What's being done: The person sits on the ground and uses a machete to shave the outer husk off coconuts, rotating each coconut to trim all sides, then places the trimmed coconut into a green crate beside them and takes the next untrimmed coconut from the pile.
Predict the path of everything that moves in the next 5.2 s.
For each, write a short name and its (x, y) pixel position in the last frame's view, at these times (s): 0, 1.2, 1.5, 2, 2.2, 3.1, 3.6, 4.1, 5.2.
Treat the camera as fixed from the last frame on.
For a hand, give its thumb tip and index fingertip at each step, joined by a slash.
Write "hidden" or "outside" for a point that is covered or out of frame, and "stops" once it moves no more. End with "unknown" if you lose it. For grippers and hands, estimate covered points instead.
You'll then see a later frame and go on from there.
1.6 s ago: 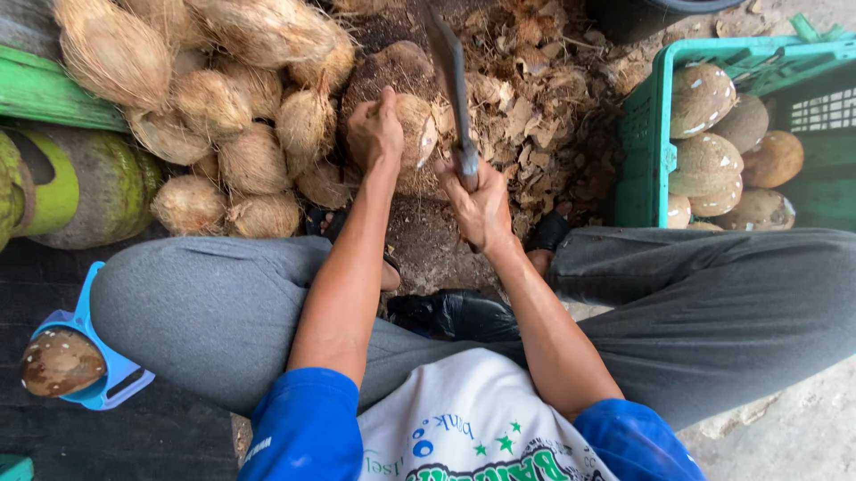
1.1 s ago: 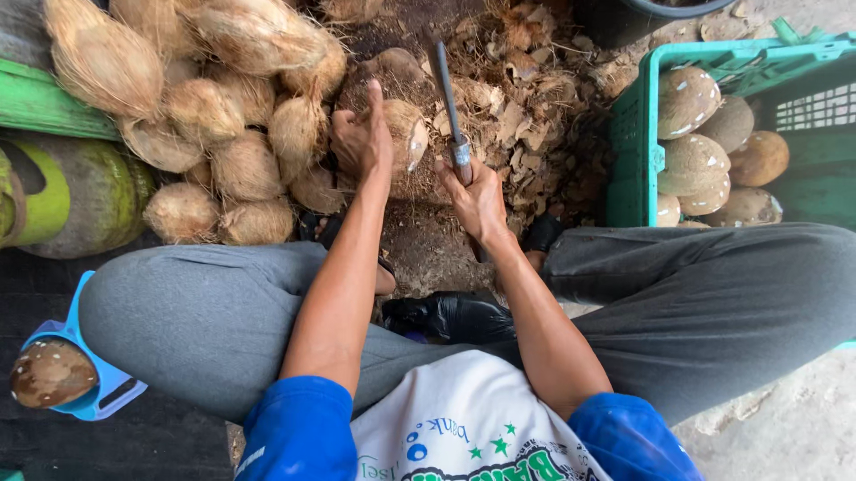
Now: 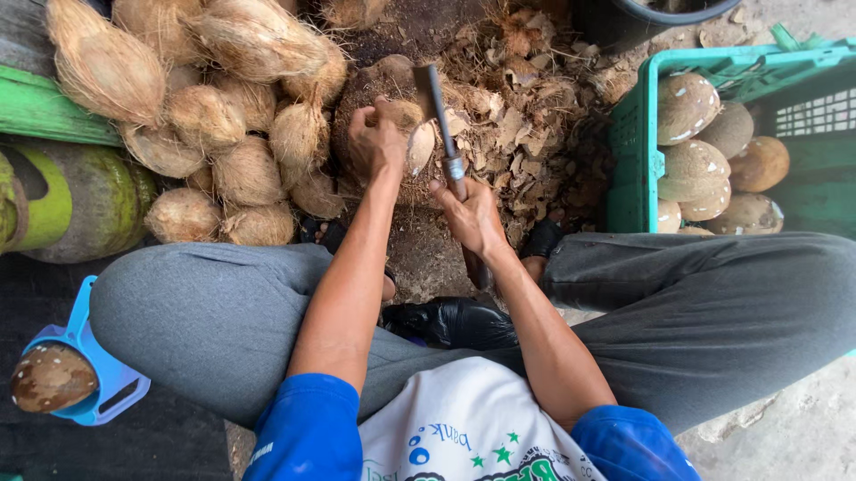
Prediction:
machete with wooden handle: (452, 158) (450, 150) (463, 150) (449, 165) (475, 142) (451, 167) (481, 138) (487, 137) (451, 166)
left hand: (377, 91)/(383, 113) (385, 99)/(386, 120) (384, 91)/(384, 112) (382, 94)/(378, 108) (379, 96)/(382, 115) (396, 95)/(386, 116) stops
right hand: (434, 187)/(451, 209) (439, 180)/(448, 197) (446, 174)/(456, 192) (434, 187)/(453, 207) (446, 176)/(456, 198) (446, 199)/(445, 212) (459, 167)/(468, 188) (456, 166)/(468, 197) (437, 190)/(454, 210)

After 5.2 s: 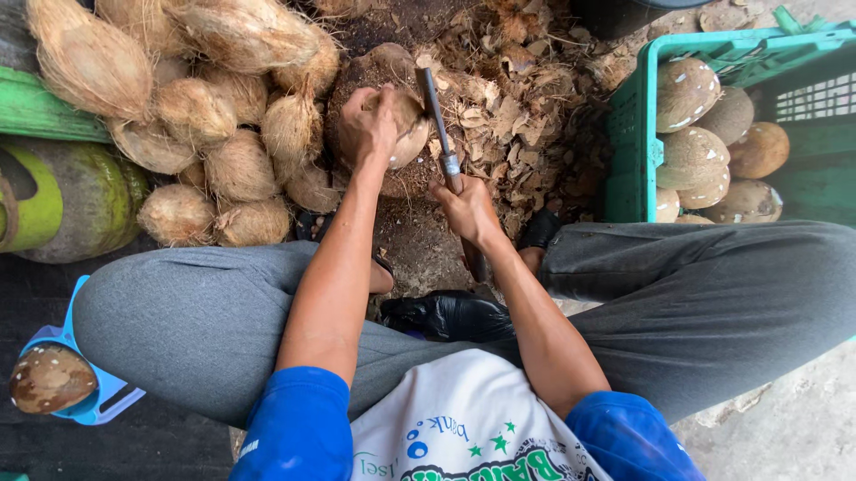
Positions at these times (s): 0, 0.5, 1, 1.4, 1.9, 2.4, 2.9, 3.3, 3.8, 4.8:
machete with wooden handle: (448, 156) (457, 144) (457, 130) (446, 161) (471, 133) (473, 145) (452, 150) (446, 161) (467, 134) (446, 157)
right hand: (434, 181)/(452, 202) (433, 171)/(449, 192) (437, 165)/(450, 186) (430, 186)/(434, 200) (445, 165)/(458, 188) (442, 163)/(458, 195) (430, 173)/(440, 191) (429, 181)/(434, 198) (450, 162)/(458, 168) (436, 177)/(438, 193)

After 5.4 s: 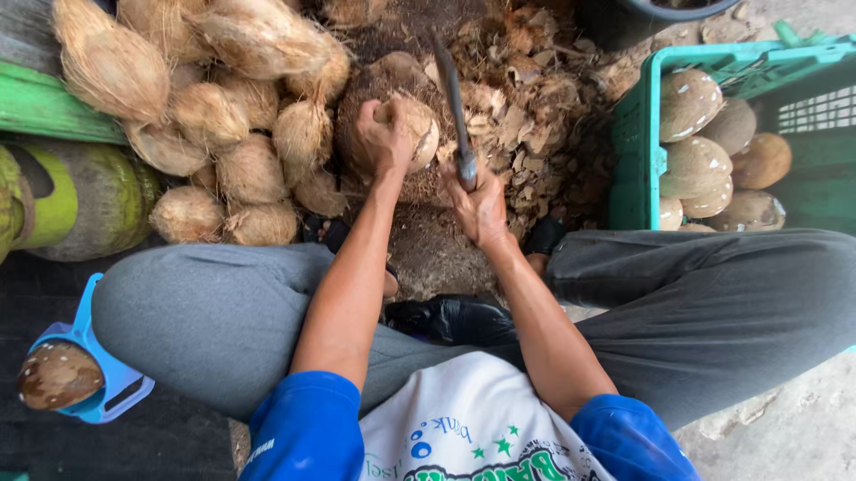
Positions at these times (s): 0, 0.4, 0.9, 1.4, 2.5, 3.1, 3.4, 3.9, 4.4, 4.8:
machete with wooden handle: (464, 150) (465, 147) (480, 157) (461, 171) (485, 138) (453, 161) (454, 169) (475, 148) (457, 169) (473, 154)
right hand: (451, 170)/(459, 186) (449, 175)/(459, 191) (452, 169)/(467, 196) (441, 196)/(447, 200) (451, 172)/(462, 197) (435, 187)/(458, 206) (438, 189)/(445, 207) (452, 173)/(466, 193) (443, 195)/(449, 209) (455, 180)/(467, 188)

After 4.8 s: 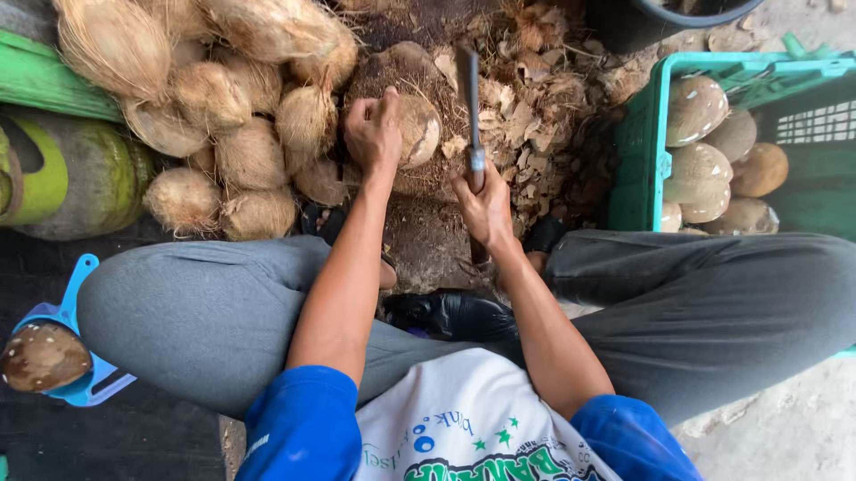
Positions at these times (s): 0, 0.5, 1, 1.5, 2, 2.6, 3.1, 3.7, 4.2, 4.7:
machete with wooden handle: (476, 150) (486, 137) (461, 152) (462, 146) (495, 132) (454, 160) (452, 149) (468, 143) stops
right hand: (457, 174)/(468, 183) (464, 169)/(471, 174) (447, 175)/(454, 185) (447, 176)/(459, 194) (467, 170)/(475, 189) (438, 185)/(450, 200) (440, 174)/(451, 191) (451, 175)/(462, 193) stops

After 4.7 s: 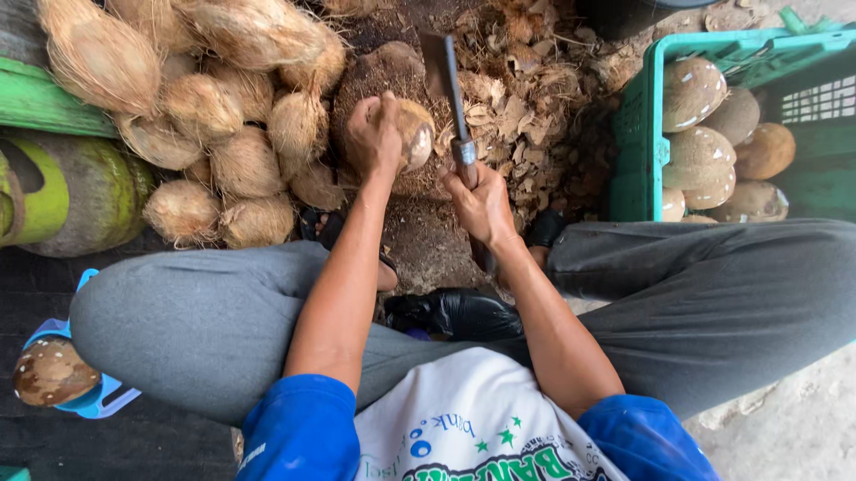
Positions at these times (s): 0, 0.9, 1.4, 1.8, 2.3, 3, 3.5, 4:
machete with wooden handle: (463, 142) (466, 156) (466, 156) (466, 153) (489, 135) (474, 140) (450, 164) (485, 137)
left hand: (389, 93)/(384, 102) (384, 89)/(385, 110) (380, 91)/(384, 113) (386, 83)/(390, 105) (380, 84)/(386, 108) (377, 84)/(382, 112) (384, 88)/(363, 112) (379, 75)/(385, 106)
right hand: (444, 174)/(462, 195) (450, 174)/(453, 192) (445, 175)/(462, 195) (450, 178)/(460, 196) (451, 173)/(460, 193) (449, 167)/(462, 188) (435, 192)/(448, 205) (455, 169)/(468, 189)

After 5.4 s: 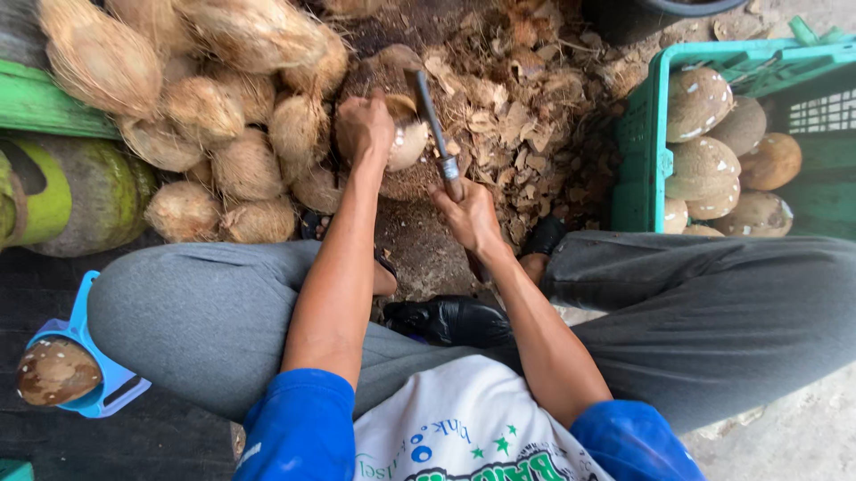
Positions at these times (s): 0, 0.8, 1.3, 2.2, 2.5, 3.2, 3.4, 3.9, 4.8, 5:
machete with wooden handle: (447, 162) (450, 149) (450, 165) (484, 131) (458, 151) (454, 165) (474, 135) (459, 155) (467, 146) (454, 163)
left hand: (375, 85)/(381, 112) (379, 92)/(384, 114) (375, 78)/(365, 110) (381, 75)/(382, 103) (384, 82)/(383, 107) (375, 84)/(379, 107) (377, 82)/(378, 106) (355, 89)/(355, 112) (385, 85)/(386, 110) (384, 89)/(386, 111)
right hand: (426, 187)/(443, 207) (441, 174)/(456, 198) (443, 197)/(438, 201) (449, 169)/(458, 195) (434, 175)/(455, 200) (433, 186)/(435, 201) (447, 167)/(453, 191) (439, 178)/(452, 192) (445, 180)/(453, 199) (435, 183)/(436, 194)

